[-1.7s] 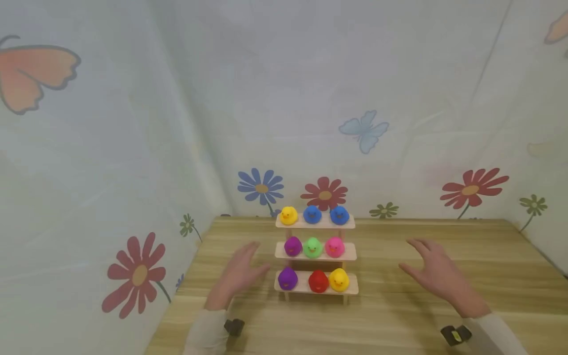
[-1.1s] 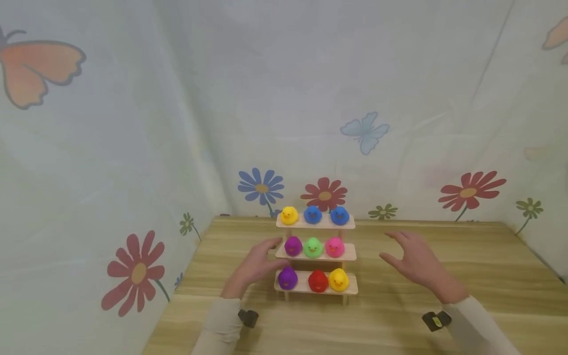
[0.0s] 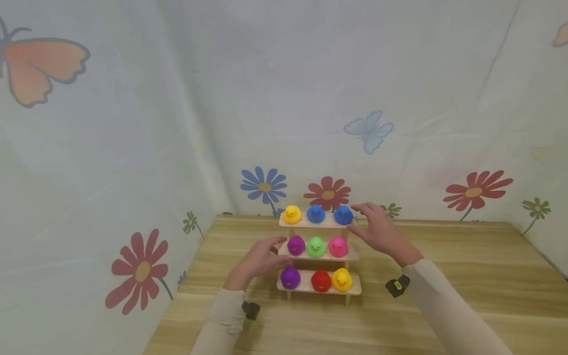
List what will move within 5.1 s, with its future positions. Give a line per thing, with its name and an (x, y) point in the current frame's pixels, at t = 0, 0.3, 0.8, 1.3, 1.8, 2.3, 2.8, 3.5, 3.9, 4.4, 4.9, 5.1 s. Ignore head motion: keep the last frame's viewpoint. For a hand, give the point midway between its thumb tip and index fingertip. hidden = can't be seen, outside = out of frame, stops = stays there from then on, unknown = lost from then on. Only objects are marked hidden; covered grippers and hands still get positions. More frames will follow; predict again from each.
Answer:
blue rubber duck: (343, 215) (343, 214) (342, 214) (352, 213) (372, 217) (388, 228) (392, 241) (385, 256) (383, 255) stops
right hand: (342, 217) (336, 214) (333, 214) (342, 213) (363, 217) (378, 226) (381, 242) (376, 254) stops

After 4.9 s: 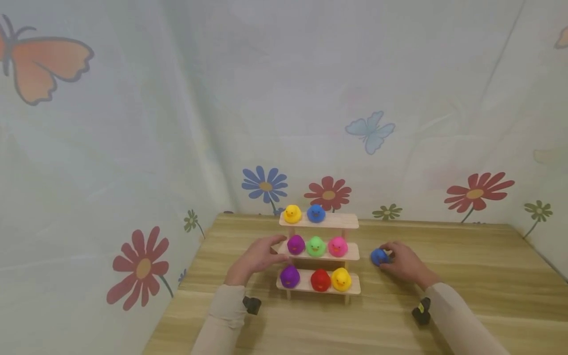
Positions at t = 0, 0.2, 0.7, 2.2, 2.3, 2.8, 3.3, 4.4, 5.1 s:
pink rubber duck: (337, 247) (337, 247) (337, 247) (337, 247) (337, 247) (337, 246) (341, 247) (368, 245) (391, 249)
right hand: (372, 256) (374, 254) (373, 252) (328, 247) (327, 248) (326, 248) (331, 249) (358, 245) (379, 248)

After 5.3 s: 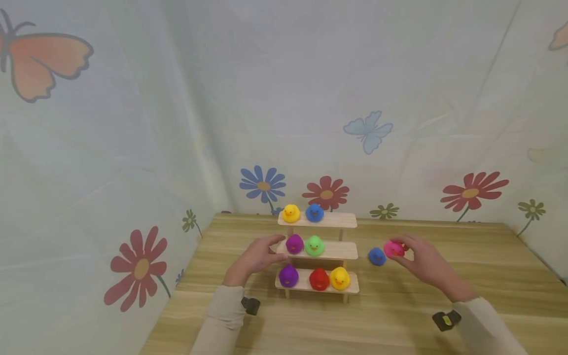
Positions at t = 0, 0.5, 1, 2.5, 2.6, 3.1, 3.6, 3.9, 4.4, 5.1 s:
pink rubber duck: (394, 249) (402, 253) stops
right hand: (382, 248) (391, 251) (395, 255) (395, 255) (395, 255) (394, 255) (394, 255) (395, 255) (390, 258) (373, 270)

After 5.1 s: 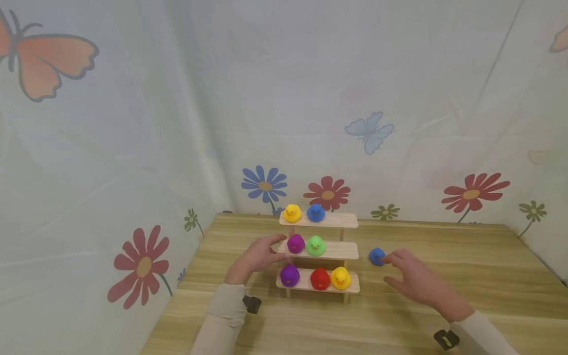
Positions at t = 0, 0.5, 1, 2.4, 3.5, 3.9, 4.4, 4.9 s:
yellow rubber duck: (340, 278) (340, 278) (340, 278) (345, 280) (377, 269) (387, 263) (404, 256) (416, 252)
right hand: (374, 270) (354, 275) (339, 277) (335, 278) (369, 267) (379, 262) (394, 254) (407, 251)

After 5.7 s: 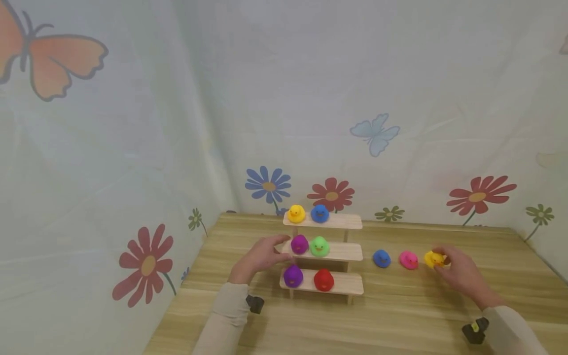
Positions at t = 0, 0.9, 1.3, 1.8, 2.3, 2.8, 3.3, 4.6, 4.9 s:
right hand: (424, 258) (427, 262) (425, 262) (422, 261) (412, 250) (385, 239) (364, 230) (321, 214) (314, 212)

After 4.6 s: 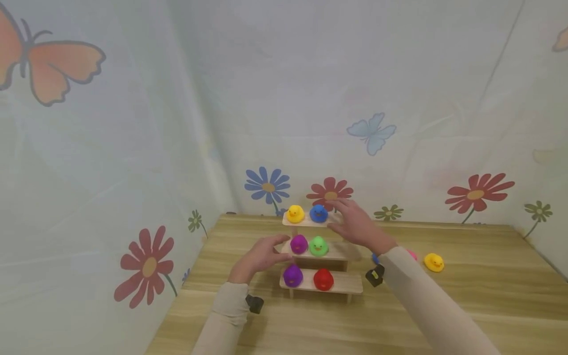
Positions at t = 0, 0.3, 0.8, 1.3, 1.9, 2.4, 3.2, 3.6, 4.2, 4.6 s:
blue rubber duck: (319, 213) (319, 213) (318, 213) (320, 215) (333, 221) (351, 226) (378, 235) (387, 244) (398, 255) (400, 263)
right hand: (320, 214) (313, 212) (308, 212) (308, 213) (323, 219) (340, 223) (366, 232) (376, 240) (385, 250) (386, 258)

